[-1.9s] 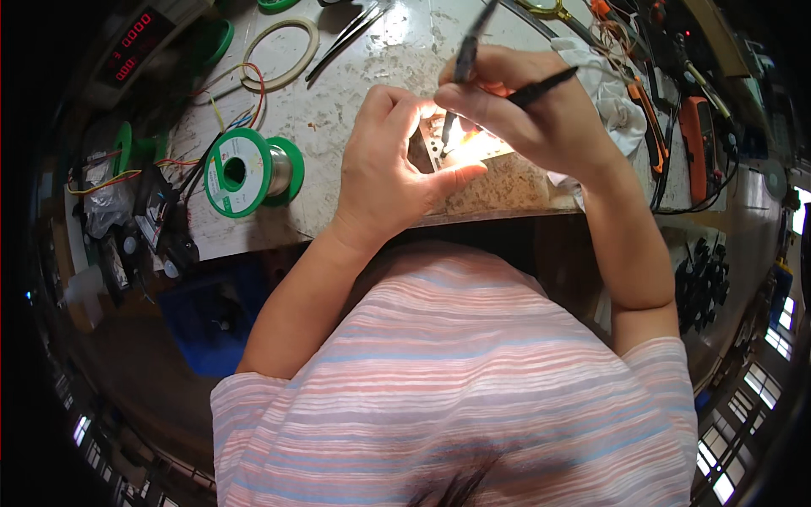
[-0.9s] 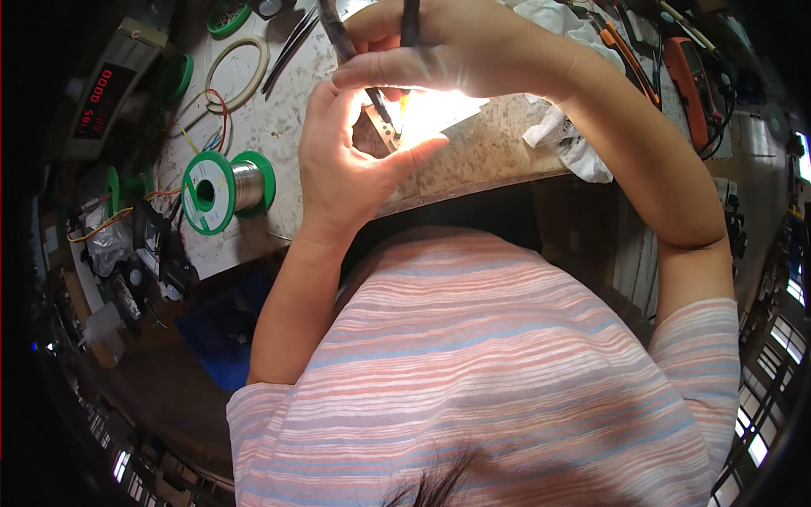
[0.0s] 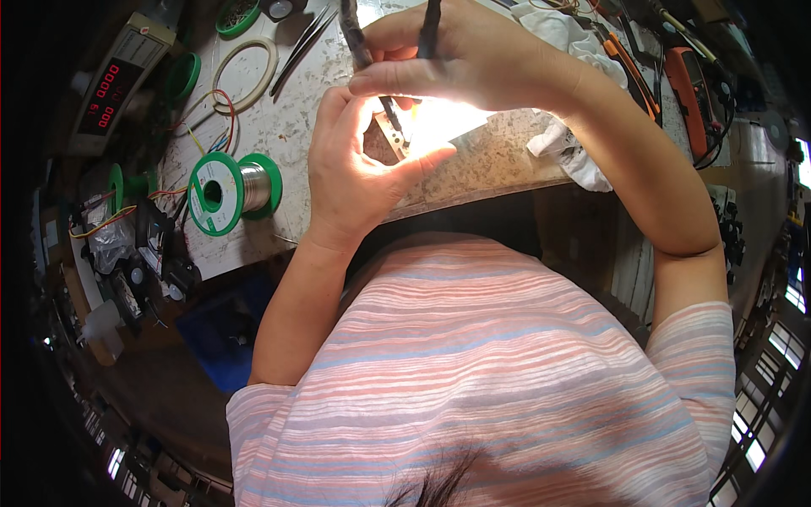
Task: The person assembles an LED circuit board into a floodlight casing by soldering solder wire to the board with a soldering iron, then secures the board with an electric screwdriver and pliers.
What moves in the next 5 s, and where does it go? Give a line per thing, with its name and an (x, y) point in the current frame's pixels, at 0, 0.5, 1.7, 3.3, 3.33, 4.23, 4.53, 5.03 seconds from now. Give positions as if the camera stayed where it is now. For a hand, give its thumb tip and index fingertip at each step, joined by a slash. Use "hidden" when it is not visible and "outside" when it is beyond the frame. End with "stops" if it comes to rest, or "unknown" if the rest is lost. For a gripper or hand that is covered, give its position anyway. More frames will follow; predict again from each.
white LED circuit board: (433, 122) (438, 125) (432, 126) (436, 124) (436, 120) (447, 127) stops
pair of red and black test probes: (394, 63) (460, 51) (399, 66) (492, 16) (506, 8) (493, 79) (476, 83) (457, 80)
left hand: (444, 152)/(398, 90) (445, 150)/(404, 103) (445, 152)/(400, 98) (442, 156)/(399, 105) (442, 156)/(402, 104) (443, 161)/(411, 104) stops
right hand: (361, 83)/(392, 76) (408, 71)/(404, 71) (368, 92)/(379, 83) (435, 20)/(423, 30) outside/(459, 2) (449, 84)/(442, 86) (429, 93)/(423, 93) (405, 104)/(417, 93)

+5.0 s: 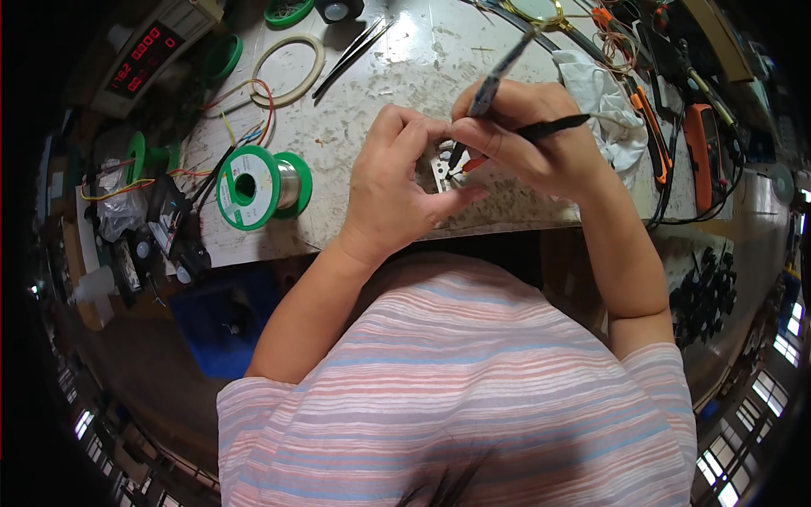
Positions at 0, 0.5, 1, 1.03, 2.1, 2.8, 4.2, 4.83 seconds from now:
white LED circuit board: (479, 162) (469, 159) (463, 164) (463, 163) (477, 162) (479, 166) (488, 166) (499, 171)
pair of red and black test probes: (502, 120) (462, 107) (445, 101) (445, 100) (580, 56) (591, 68) (597, 63) (675, 133)
left hand: (471, 187)/(450, 133) (478, 191)/(445, 131) (471, 191)/(441, 134) (471, 191)/(441, 134) (471, 199)/(448, 139) (475, 206)/(449, 143) (481, 208)/(459, 145) (486, 212)/(470, 141)
right hand: (452, 136)/(461, 125) (422, 133)/(432, 116) (407, 135)/(421, 116) (408, 137)/(422, 117) (593, 30)/(568, 30) (606, 39)/(577, 39) (622, 38)/(590, 33) (718, 120)/(685, 103)

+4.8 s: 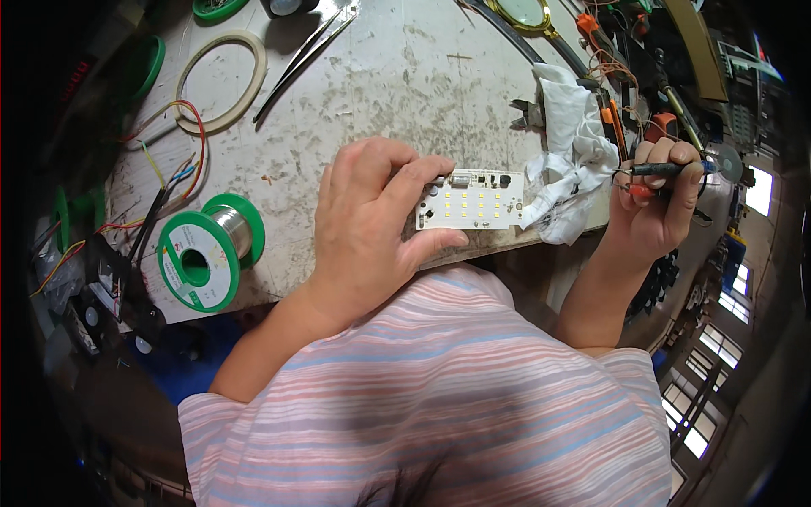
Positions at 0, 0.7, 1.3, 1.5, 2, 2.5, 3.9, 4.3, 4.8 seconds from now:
white LED circuit board: (470, 200) (471, 203) (464, 199) (464, 200) (463, 199) (464, 199) (447, 189) (450, 193) (451, 195)
pair of red and black test probes: (656, 179) (639, 190) (541, 187) (524, 183) (509, 181) (509, 180) outside outside outside
left hand: (455, 240)/(442, 167) (459, 245)/(441, 174) (448, 239)/(439, 173) (446, 234)/(441, 174) (448, 234)/(441, 175) (453, 237)/(432, 166) (439, 223)/(416, 171) (442, 224)/(419, 174) (443, 226)/(421, 175)
right hand: (702, 177)/(675, 155) (676, 183)/(647, 159) (513, 186)/(504, 173) (486, 188)/(477, 175) (464, 187)/(460, 177) (466, 190)/(462, 180) outside outside outside

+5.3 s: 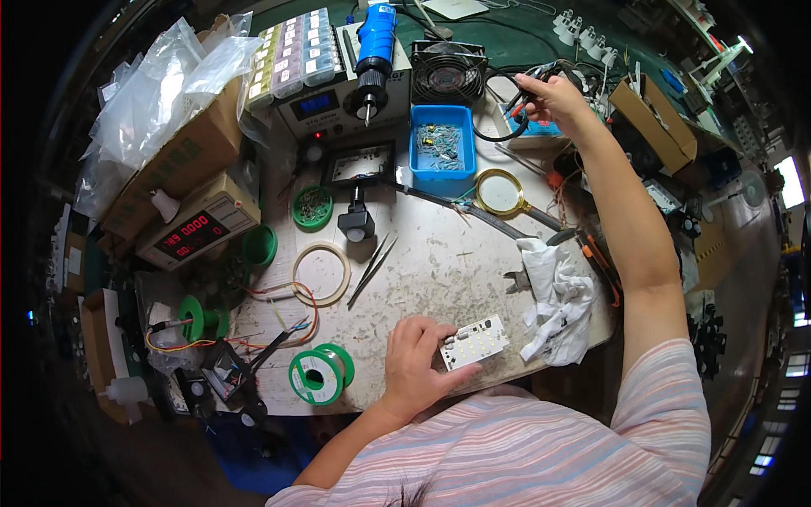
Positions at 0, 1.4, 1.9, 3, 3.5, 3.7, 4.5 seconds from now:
white LED circuit board: (474, 343) (487, 329) (487, 341) (461, 331) (460, 325) (465, 326) (514, 346)
pair of red and black test probes: (530, 91) (567, 112) hidden hidden hidden hidden hidden
black floodlight casing with motion sensor: (228, 373) (228, 373) (228, 373) (215, 358) (153, 398) (132, 415) (452, 370)
left hand: (472, 365)/(452, 333) (491, 352)/(463, 318) (488, 365)/(460, 328) (217, 389)/(192, 345) (168, 436)/(130, 391) (164, 451)/(112, 402) (438, 407)/(438, 343)
right hand: (513, 77)/(519, 91) (568, 131)/(579, 134) (511, 354)/(506, 308) (483, 355)/(494, 299) (481, 349)/(492, 295) (482, 350)/(494, 296) (530, 366)/(554, 329)

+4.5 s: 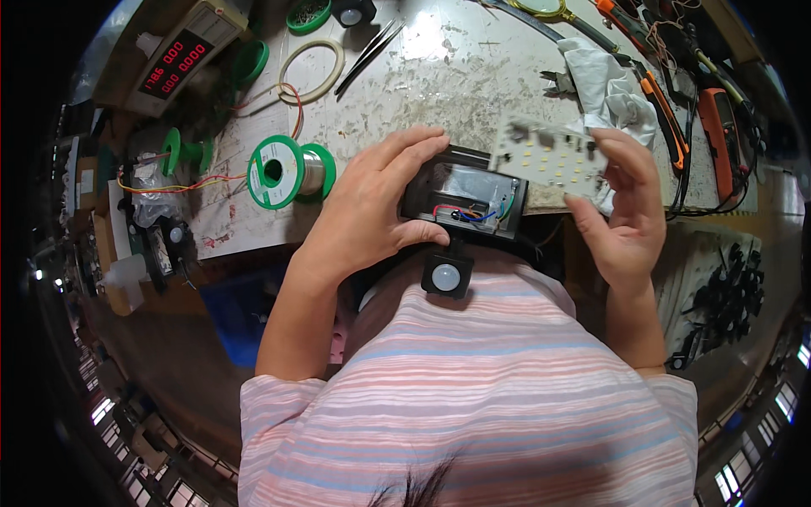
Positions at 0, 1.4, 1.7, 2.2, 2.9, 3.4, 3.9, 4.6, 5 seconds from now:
white LED circuit board: (551, 157) (536, 146) (529, 149) (517, 166) (507, 175) (506, 171) (503, 181) stops
black floodlight casing with motion sensor: (466, 194) (494, 190) (503, 193) (510, 196) (509, 190) stops
left hand: (441, 243)/(447, 146) (464, 232)/(502, 202) (464, 228)/(491, 211) (480, 228)/(495, 214) (483, 231)/(501, 213) (490, 230)/(499, 216) (485, 230)/(501, 212) stops
right hand: (573, 196)/(609, 138) (541, 191)/(586, 141) (536, 192)/(582, 148) (543, 204)/(553, 174) (540, 218)/(543, 180) (555, 202)/(544, 177) (563, 200)/(549, 184) (511, 249)/(522, 203) (514, 242)/(523, 203)

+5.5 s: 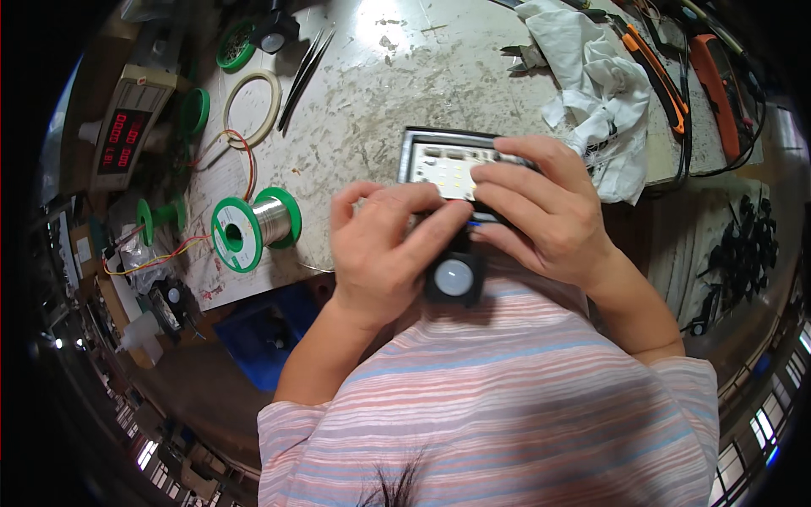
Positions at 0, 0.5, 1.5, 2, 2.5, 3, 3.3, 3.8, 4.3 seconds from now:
white LED circuit board: (459, 174) (401, 159) (408, 156) (407, 158) (414, 161) (414, 169) stops
black floodlight casing with motion sensor: (465, 175) (402, 164) (406, 159) (407, 159) (411, 165) (414, 172) stops
left hand: (436, 232)/(456, 205) (379, 221)/(391, 187) (395, 206)/(435, 158) (401, 210)/(437, 163) (410, 217)/(441, 170) (414, 225)/(440, 183) (415, 223)/(443, 175) (416, 226)/(436, 184) (411, 222)/(415, 205)
right hand: (481, 230)/(490, 190) (463, 215)/(458, 147) (468, 204)/(476, 127) (470, 203)/(481, 135) (472, 212)/(482, 150) (473, 223)/(480, 162) (474, 223)/(479, 165) (473, 222)/(480, 165) (474, 227)/(478, 173)

